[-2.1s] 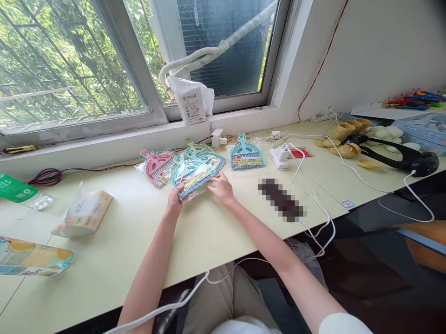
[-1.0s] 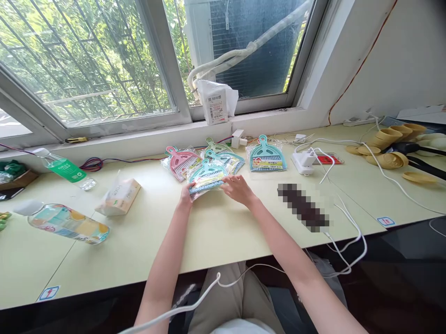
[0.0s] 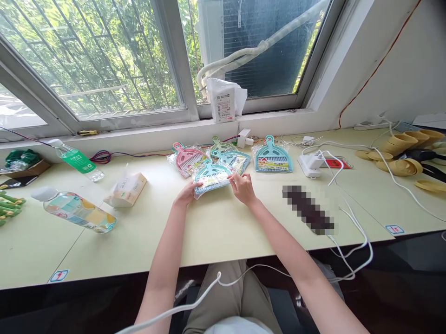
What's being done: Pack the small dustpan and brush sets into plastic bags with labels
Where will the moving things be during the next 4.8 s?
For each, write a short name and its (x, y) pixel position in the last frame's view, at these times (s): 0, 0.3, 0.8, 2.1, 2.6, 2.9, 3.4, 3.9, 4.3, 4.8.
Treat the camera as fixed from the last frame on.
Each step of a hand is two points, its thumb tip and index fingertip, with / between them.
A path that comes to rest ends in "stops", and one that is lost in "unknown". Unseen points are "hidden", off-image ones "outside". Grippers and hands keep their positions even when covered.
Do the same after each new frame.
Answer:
bagged teal dustpan and brush set: (212, 176) (219, 174) (227, 167) (275, 157) (270, 155) (270, 156) (275, 158) stops
teal dustpan: (237, 161) (237, 161) (237, 161) (237, 161) (233, 163) (229, 167) (221, 174) (213, 174) (209, 182) (216, 177)
small teal hand brush: (236, 161) (236, 161) (236, 161) (236, 161) (231, 161) (228, 164) (220, 170) (211, 172) (208, 181) (215, 175)
colorful paper label: (240, 164) (240, 164) (240, 164) (240, 164) (237, 167) (232, 173) (221, 186) (219, 178) (217, 186) (225, 182)
clear plastic bag: (238, 162) (238, 162) (238, 162) (238, 162) (234, 164) (230, 168) (221, 177) (212, 176) (202, 178) (166, 174)
left hand: (204, 184)/(204, 179) (209, 187)/(208, 174) (218, 191)/(213, 166) (232, 193)/(234, 185) (231, 168)/(216, 165) unknown
right hand: (231, 180)/(229, 181) (235, 175)/(233, 177) (242, 172)/(241, 168) (282, 167)/(293, 158) (278, 165)/(292, 158) (279, 169)/(293, 160) (230, 183)/(227, 182) (226, 176)/(227, 174) (222, 180)/(224, 176) (230, 176)/(232, 174)

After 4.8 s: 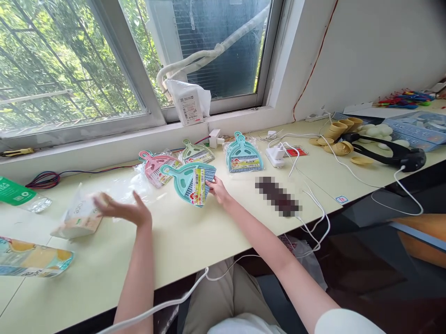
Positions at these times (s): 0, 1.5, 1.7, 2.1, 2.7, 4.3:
teal dustpan: (192, 183) (202, 207) (202, 208) (182, 204) (180, 204) (199, 209)
small teal hand brush: (190, 181) (196, 203) (197, 202) (212, 195) (202, 199) (198, 204)
colorful paper label: (199, 186) (223, 184) stops
clear plastic bag: (129, 190) (134, 202) stops
left hand: (140, 192)/(115, 194) (190, 190)/(193, 194) (191, 190)/(196, 193) (167, 194)/(169, 196) (175, 191)/(177, 189) (193, 195)/(193, 192)
right hand: (203, 180)/(205, 177) (196, 188)/(199, 192) (200, 183)/(203, 194) (215, 177)/(217, 185) (205, 185)/(205, 182) unknown

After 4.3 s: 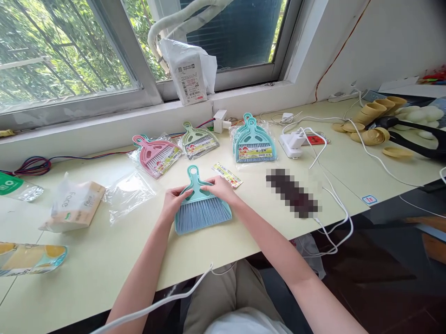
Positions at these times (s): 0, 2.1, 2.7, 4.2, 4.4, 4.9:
teal dustpan: (201, 208) (185, 182) (176, 180) (183, 179) (185, 179) (187, 173)
small teal hand brush: (200, 202) (183, 179) (173, 178) (179, 176) (181, 177) (184, 172)
colorful paper label: (228, 175) (228, 175) (231, 182) (191, 181) (192, 181) (195, 175)
clear plastic bag: (130, 193) (130, 193) (130, 193) (130, 193) (121, 200) (125, 178)
left hand: (194, 190)/(194, 185) (179, 187)/(177, 177) (171, 186)/(161, 172) (172, 187)/(166, 172) (143, 186)/(133, 180) (113, 194)/(108, 183)

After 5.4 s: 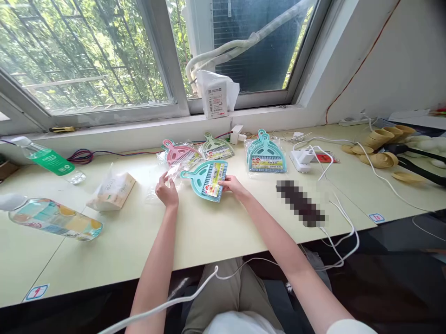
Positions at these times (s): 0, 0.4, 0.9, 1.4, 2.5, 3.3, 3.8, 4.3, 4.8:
teal dustpan: (208, 179) (204, 184) (207, 179) (208, 174) (213, 167) (202, 179) stops
small teal hand brush: (205, 178) (201, 183) (204, 177) (206, 171) (211, 166) (199, 176) stops
clear plastic bag: (166, 181) (180, 169) (183, 169) (191, 165) (209, 165) (195, 180) (193, 184) stops
left hand: (173, 179)/(170, 171) (185, 181)/(188, 171) (195, 180)/(195, 169) (193, 178)/(196, 173) (208, 182)/(207, 174) (200, 186)/(206, 184) (205, 186)/(210, 173) stops
right hand: (217, 183)/(217, 181) (213, 187)/(212, 184) (211, 185)/(211, 183) (213, 181)/(214, 177) (219, 177)/(221, 174) (206, 188)/(209, 184) (208, 189)/(209, 186) stops

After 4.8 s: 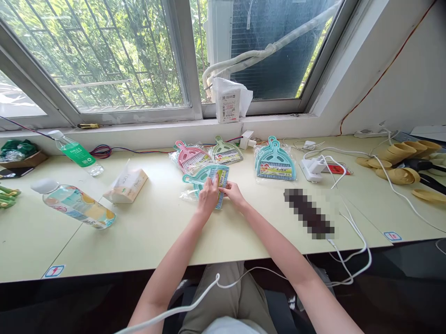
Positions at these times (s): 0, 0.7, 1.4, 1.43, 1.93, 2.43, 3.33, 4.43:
teal dustpan: (210, 183) (220, 176) (226, 171) (227, 171) (215, 171) (213, 175) (220, 177) (219, 173)
small teal hand brush: (208, 177) (218, 173) (225, 168) (225, 168) (214, 168) (212, 172) (220, 173) (218, 170)
colorful paper label: (220, 182) (226, 179) (231, 176) (231, 176) (219, 177) (215, 181) (222, 184) (220, 178)
clear plastic bag: (202, 185) (218, 176) (226, 172) (226, 172) (215, 173) (213, 176) (220, 178) (218, 174)
left hand: (215, 188)/(218, 175) (216, 188)/(219, 180) (221, 182)/(223, 179) (222, 182)/(224, 180) (211, 183)/(209, 177) (205, 186)/(204, 183) (213, 187)/(210, 183) (213, 184)/(211, 183)
right hand: (218, 188)/(217, 184) (224, 183)/(225, 181) (230, 178)/(232, 177) (230, 178)/(232, 177) (228, 176)/(226, 179) (231, 177)/(230, 178) (237, 173)/(234, 173) (231, 175)/(228, 175)

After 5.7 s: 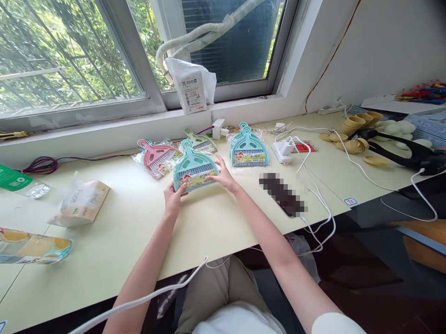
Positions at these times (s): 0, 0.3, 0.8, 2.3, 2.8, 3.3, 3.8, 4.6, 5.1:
teal dustpan: (194, 169) (239, 165) (253, 150) (253, 154) stops
small teal hand brush: (193, 164) (238, 161) (253, 146) (253, 151) stops
colorful paper label: (199, 178) (242, 176) (254, 161) (257, 163) stops
clear plastic bag: (194, 170) (239, 166) (253, 151) (253, 155) stops
green dustpan and brush set: (200, 143) (200, 143) (200, 143) (200, 172) (195, 186) (188, 188) (177, 172) (185, 173) (183, 182)
clear plastic bag: (201, 144) (201, 144) (201, 144) (201, 173) (196, 187) (188, 189) (178, 175) (179, 172) (158, 170)
left hand: (190, 183)/(183, 179) (231, 184)/(224, 178) (242, 166)/(237, 159) (193, 189)/(193, 188) (188, 187)/(175, 178) (180, 184)/(181, 184) (175, 180)/(174, 175) (167, 173)/(173, 175) (145, 172)/(147, 166)
right hand: (207, 177)/(214, 156) (249, 173)/(247, 157) (265, 158)/(269, 149) unknown

